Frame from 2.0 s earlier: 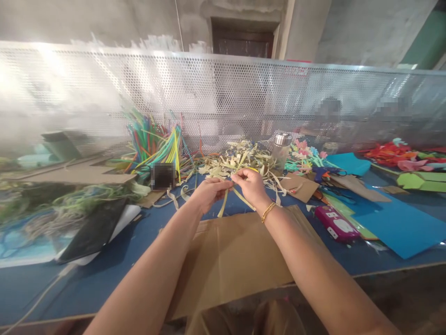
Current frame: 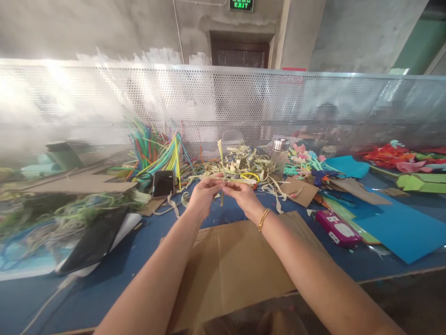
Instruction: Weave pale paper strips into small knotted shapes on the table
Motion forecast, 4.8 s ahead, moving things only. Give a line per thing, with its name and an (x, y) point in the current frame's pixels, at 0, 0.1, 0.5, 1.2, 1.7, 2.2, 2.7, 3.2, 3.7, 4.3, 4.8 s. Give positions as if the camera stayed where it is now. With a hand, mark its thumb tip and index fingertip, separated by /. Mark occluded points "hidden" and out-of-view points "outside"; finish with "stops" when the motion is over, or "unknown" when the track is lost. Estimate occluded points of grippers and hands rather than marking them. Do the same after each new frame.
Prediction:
right hand: (223, 189)/(222, 187) (224, 186)/(224, 182) (233, 180)/(234, 176) (231, 185)/(230, 188) (229, 183)/(233, 189) (232, 184)/(231, 187) (232, 184)/(231, 187) (232, 184)/(232, 188) (231, 184)/(231, 189) (227, 189)/(229, 193) (226, 191)/(228, 197)

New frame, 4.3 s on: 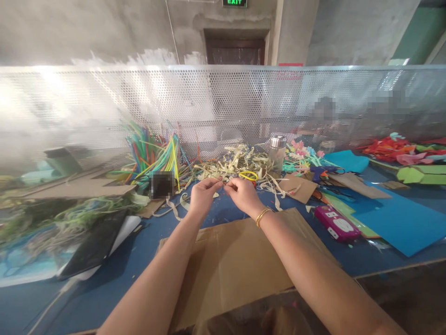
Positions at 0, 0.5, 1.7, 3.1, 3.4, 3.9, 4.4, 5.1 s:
right hand: (225, 188)/(227, 192) (223, 190)/(226, 196) (226, 186)/(221, 185) (227, 185)/(227, 185) (227, 185)/(227, 185) (226, 185)/(226, 186) (229, 187)/(227, 187) (227, 184)/(229, 189)

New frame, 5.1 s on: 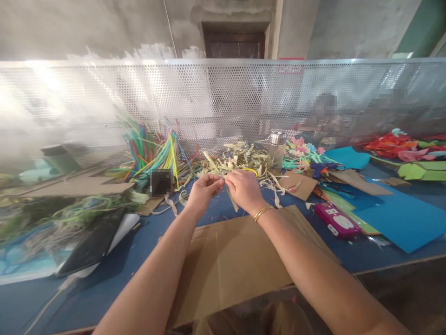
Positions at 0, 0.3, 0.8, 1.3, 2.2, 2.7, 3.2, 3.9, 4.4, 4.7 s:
right hand: (226, 181)/(228, 187) (225, 182)/(228, 188) (226, 183)/(225, 186) (225, 181)/(226, 184) (227, 180)/(225, 184) (225, 181)/(225, 185) (221, 183)/(224, 186) (221, 183)/(218, 184) (224, 178)/(226, 182) (228, 176)/(229, 179)

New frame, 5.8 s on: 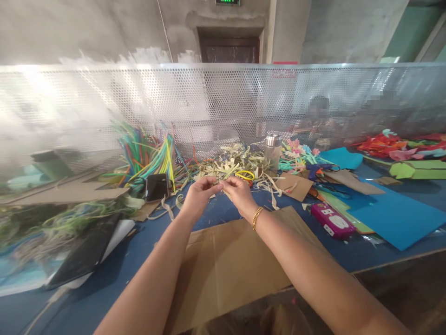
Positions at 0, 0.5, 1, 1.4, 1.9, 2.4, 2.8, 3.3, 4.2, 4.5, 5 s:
knotted pale paper strips: (220, 183) (214, 185) (210, 186) (215, 187) (219, 186) (217, 181) (217, 180) (216, 181) (214, 184) (216, 180) (219, 181)
left hand: (223, 186)/(219, 183) (216, 183)/(212, 188) (212, 181)/(207, 187) (217, 186)/(214, 190) (221, 189)/(219, 186) (220, 184)/(219, 183) (222, 187)/(219, 181) (219, 186)/(217, 182) (219, 187)/(215, 186) (218, 183)/(214, 184) (219, 182)/(216, 184)
right hand: (220, 182)/(223, 188) (218, 187)/(217, 187) (216, 190)/(210, 187) (216, 187)/(215, 191) (219, 188)/(223, 186) (221, 180)/(225, 183) (221, 180)/(227, 182) (219, 182)/(222, 185) (215, 186)/(212, 182) (224, 175)/(223, 176) (225, 177)/(228, 177)

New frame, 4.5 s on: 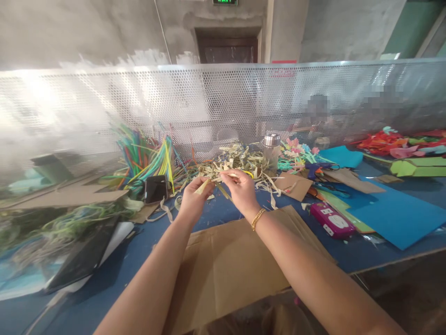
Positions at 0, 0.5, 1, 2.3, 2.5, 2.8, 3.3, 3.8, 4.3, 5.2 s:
left hand: (216, 184)/(212, 185) (217, 183)/(213, 185) (205, 180)/(200, 182) (216, 184)/(211, 190) (217, 184)/(214, 186) (220, 185)/(216, 187) (220, 186)/(218, 188) (218, 187)/(216, 184) (217, 188)/(217, 183) (217, 188)/(216, 187)
right hand: (222, 176)/(220, 177) (224, 177)/(226, 178) (215, 191)/(206, 188) (220, 186)/(221, 193) (220, 185)/(220, 191) (222, 184)/(222, 188) (222, 186)/(223, 192) (223, 185)/(221, 188) stops

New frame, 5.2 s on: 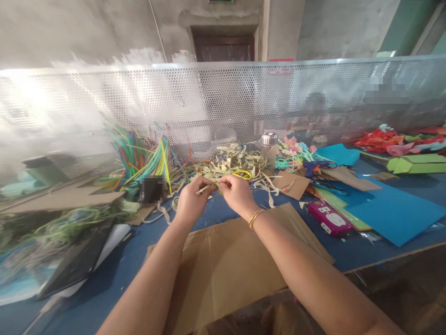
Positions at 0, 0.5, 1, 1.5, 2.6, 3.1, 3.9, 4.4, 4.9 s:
knotted pale paper strips: (216, 184) (219, 189) (224, 199) (226, 197) (214, 182) (201, 196) (211, 177) (210, 180) (206, 185)
left hand: (215, 188)/(213, 187) (221, 194)/(220, 191) (227, 196)/(227, 202) (225, 195)/(225, 197) (217, 189)/(215, 186) unknown
right hand: (222, 185)/(219, 186) (219, 186)/(223, 191) (223, 182)/(225, 183) (232, 171)/(233, 176) (218, 185)/(219, 177) (198, 196)/(202, 201) (221, 179)/(221, 184) (220, 182)/(222, 188) (227, 181)/(228, 188)

